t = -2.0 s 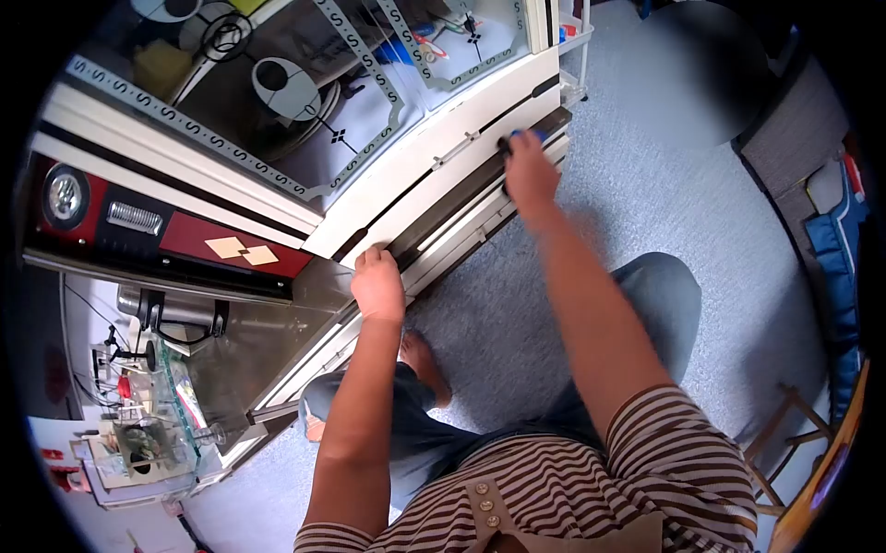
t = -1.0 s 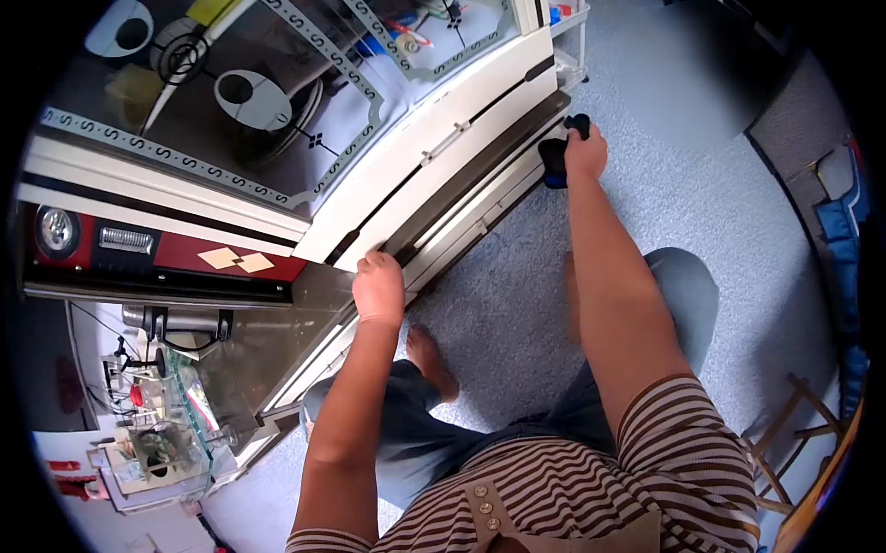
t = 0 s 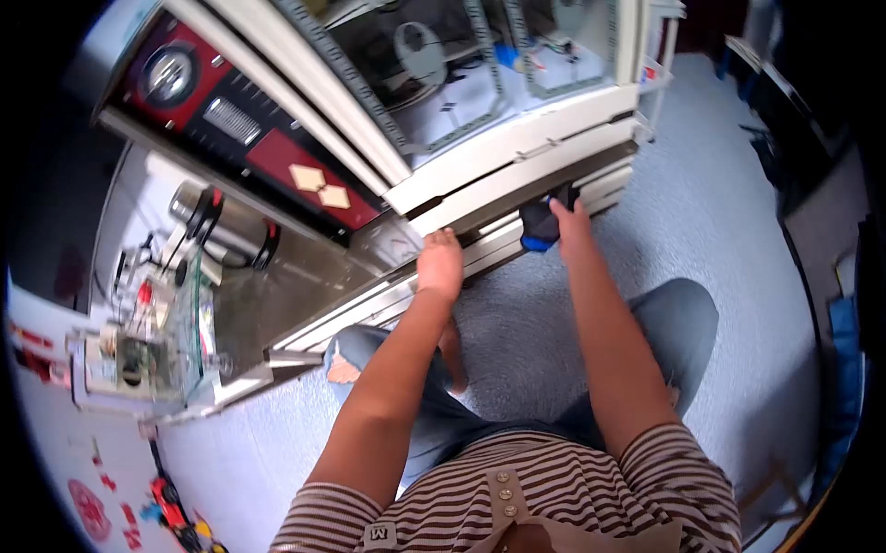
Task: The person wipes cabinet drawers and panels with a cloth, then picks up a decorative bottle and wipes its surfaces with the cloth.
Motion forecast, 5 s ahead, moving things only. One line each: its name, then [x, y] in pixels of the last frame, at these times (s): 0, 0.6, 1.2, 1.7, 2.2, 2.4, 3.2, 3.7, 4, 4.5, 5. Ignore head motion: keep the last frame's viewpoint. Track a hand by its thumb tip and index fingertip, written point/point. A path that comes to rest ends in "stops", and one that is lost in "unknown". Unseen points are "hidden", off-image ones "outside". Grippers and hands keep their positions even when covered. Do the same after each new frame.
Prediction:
blue and black cloth: [543, 221] [460, 279] [405, 209] [384, 253] [344, 269] [374, 263] [285, 230] [280, 233] [290, 240] [312, 231] [136, 104]
left hand: [448, 249]/[445, 235] [381, 280]/[382, 268] [356, 315]/[338, 291] [357, 316]/[336, 289] [356, 311]/[342, 298] [353, 302]/[343, 301] [320, 258]/[297, 237] [317, 258]/[297, 238] [320, 257]/[308, 241] [319, 255]/[300, 239] [333, 235]/[298, 232]
right hand: [552, 200]/[559, 194] [433, 265]/[431, 244] [383, 233]/[387, 225] [381, 249]/[371, 248] [357, 286]/[342, 280] [366, 264]/[354, 258] [299, 230]/[269, 223] [278, 219]/[254, 203] [291, 229]/[270, 218] [308, 228]/[296, 208] [131, 93]/[106, 89]

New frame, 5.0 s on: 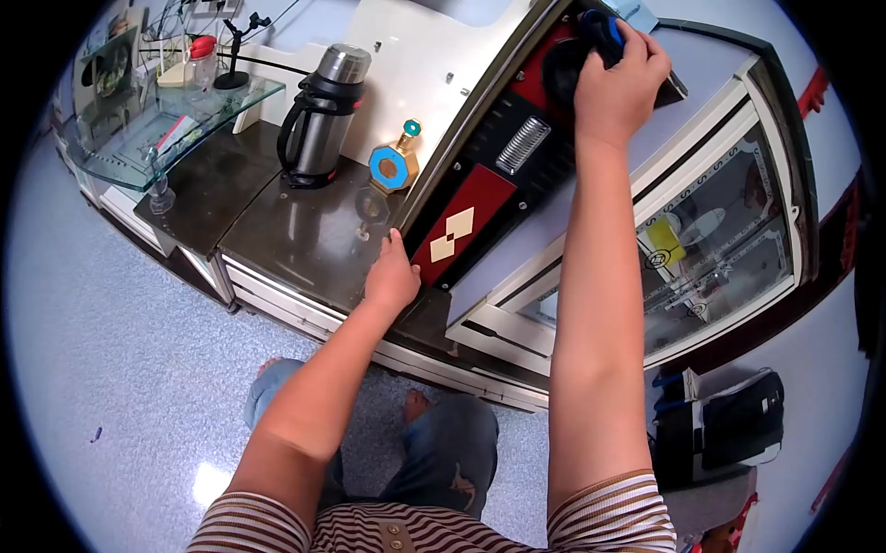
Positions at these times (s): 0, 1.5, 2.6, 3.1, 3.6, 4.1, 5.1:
blue and black cloth: [581, 53] [469, 215] [393, 230] [456, 215] [435, 238] [463, 227] [489, 231]
left hand: [413, 269]/[389, 227] [408, 275]/[390, 230] [366, 232]/[352, 202] [401, 244]/[392, 237] [434, 237]/[439, 237] [415, 231]/[416, 223] [407, 253]/[389, 235]
right hand: [598, 48]/[618, 22] [475, 226]/[479, 182] [392, 264]/[380, 244] [436, 227]/[456, 201] [421, 256]/[454, 214] [457, 243]/[463, 222] [471, 235]/[513, 219]

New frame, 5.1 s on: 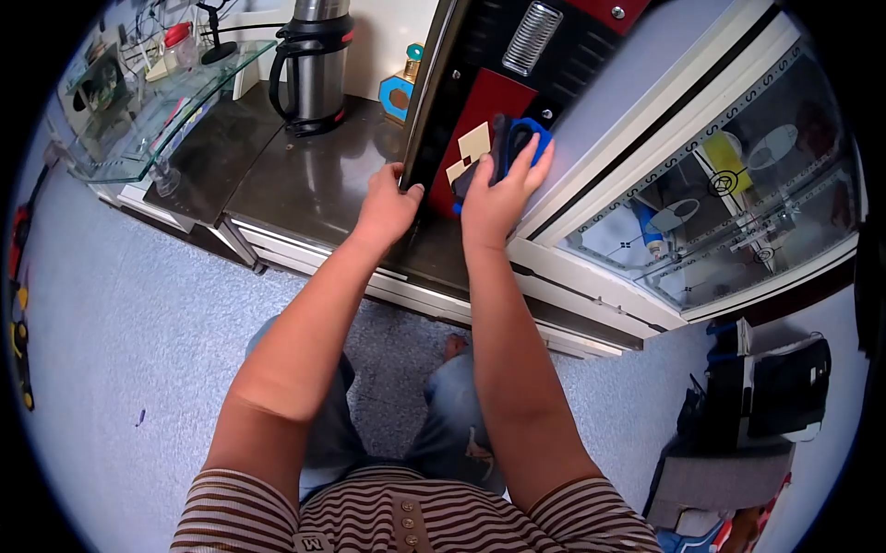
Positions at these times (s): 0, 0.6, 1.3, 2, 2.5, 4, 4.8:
blue and black cloth: [509, 149] [459, 215] [428, 170] [464, 175] [440, 232] [438, 233] [456, 184]
left hand: [419, 185]/[398, 168] [407, 191]/[389, 170] [396, 185]/[390, 156] [412, 189]/[391, 153] [415, 200]/[391, 161] [380, 210]/[384, 190] [402, 229]/[398, 210]
right hand: [488, 155]/[538, 133] [473, 191]/[484, 190] [423, 172]/[435, 153] [472, 179]/[481, 153] [438, 218]/[443, 195] [435, 233]/[438, 211] [457, 196]/[455, 172]

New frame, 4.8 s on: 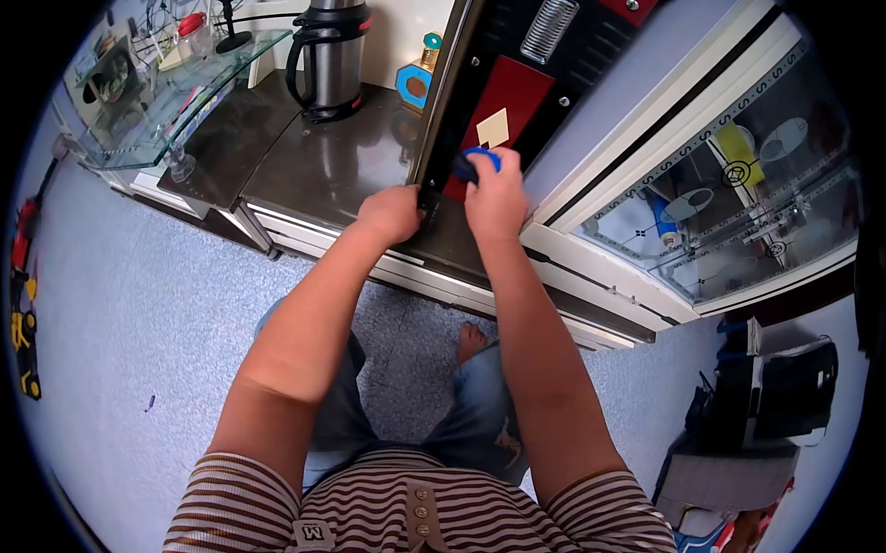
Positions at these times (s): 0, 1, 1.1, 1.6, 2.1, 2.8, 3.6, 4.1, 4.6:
blue and black cloth: [473, 169] [460, 229] [460, 221] [420, 119] [428, 138] [430, 110] [408, 210] [425, 126] [417, 184]
left hand: [419, 213]/[415, 195] [425, 228]/[421, 205] [431, 222]/[419, 203] [425, 116]/[388, 100] [438, 151]/[403, 113] [435, 104]/[399, 72] [412, 209]/[390, 192] [431, 130]/[397, 101] [427, 186]/[395, 177]
right hand: [474, 181]/[473, 157] [460, 225]/[462, 205] [457, 213]/[462, 193] [473, 158]/[499, 121] [493, 165]/[494, 148] [501, 175]/[495, 172] [479, 188]/[473, 182] [496, 185]/[490, 179] [489, 195]/[483, 188]

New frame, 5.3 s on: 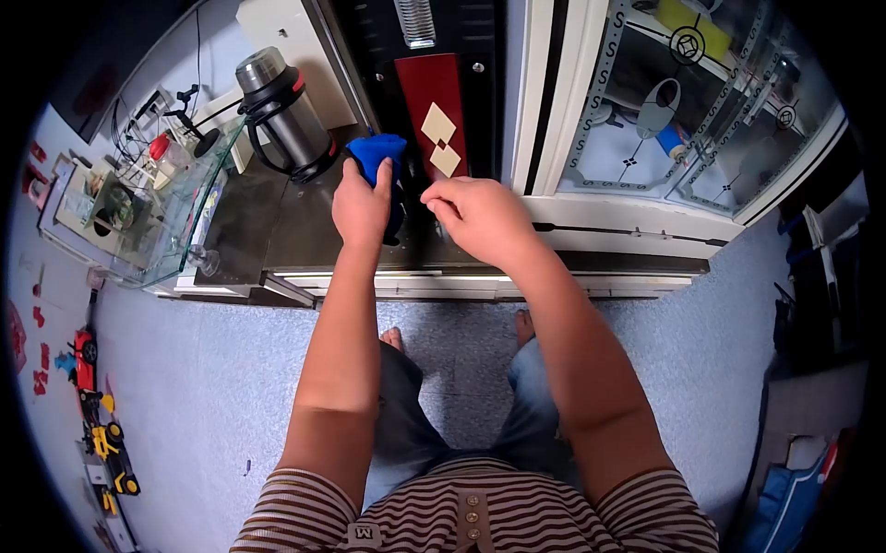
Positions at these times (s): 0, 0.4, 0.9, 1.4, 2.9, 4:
blue and black cloth: [383, 163] [398, 189] [401, 197] [395, 182] [393, 176] [393, 174]
left hand: [390, 161]/[365, 172] [405, 189]/[378, 194] [404, 197]/[380, 196] [406, 182]/[375, 186] stops
right hand: [433, 202]/[430, 198] [432, 210]/[431, 208] [426, 216]/[419, 209] [426, 215]/[419, 209] [410, 209]/[418, 194] [418, 218]/[419, 202]

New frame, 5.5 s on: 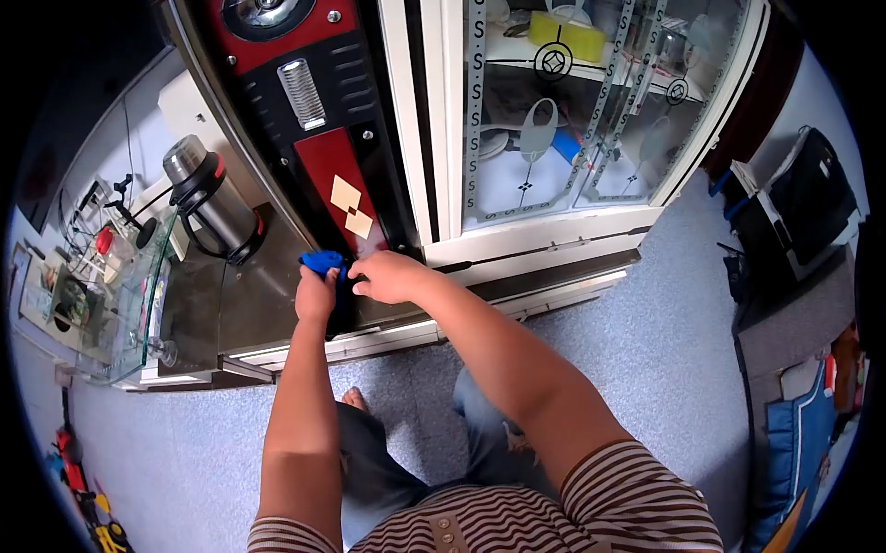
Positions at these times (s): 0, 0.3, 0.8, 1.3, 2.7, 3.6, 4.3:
blue and black cloth: [328, 270] [309, 243] [333, 283] [319, 257] [310, 238] [309, 237] [305, 230]
left hand: [333, 265]/[307, 265] [317, 239]/[293, 243] [341, 278]/[318, 276] [329, 255]/[304, 256] [319, 238]/[291, 246] stops
right hand: [356, 291]/[353, 276] [357, 293]/[354, 278] [356, 298]/[353, 283] [352, 299]/[347, 285] [353, 304]/[348, 289] [354, 279]/[355, 253] [356, 246]/[361, 226]

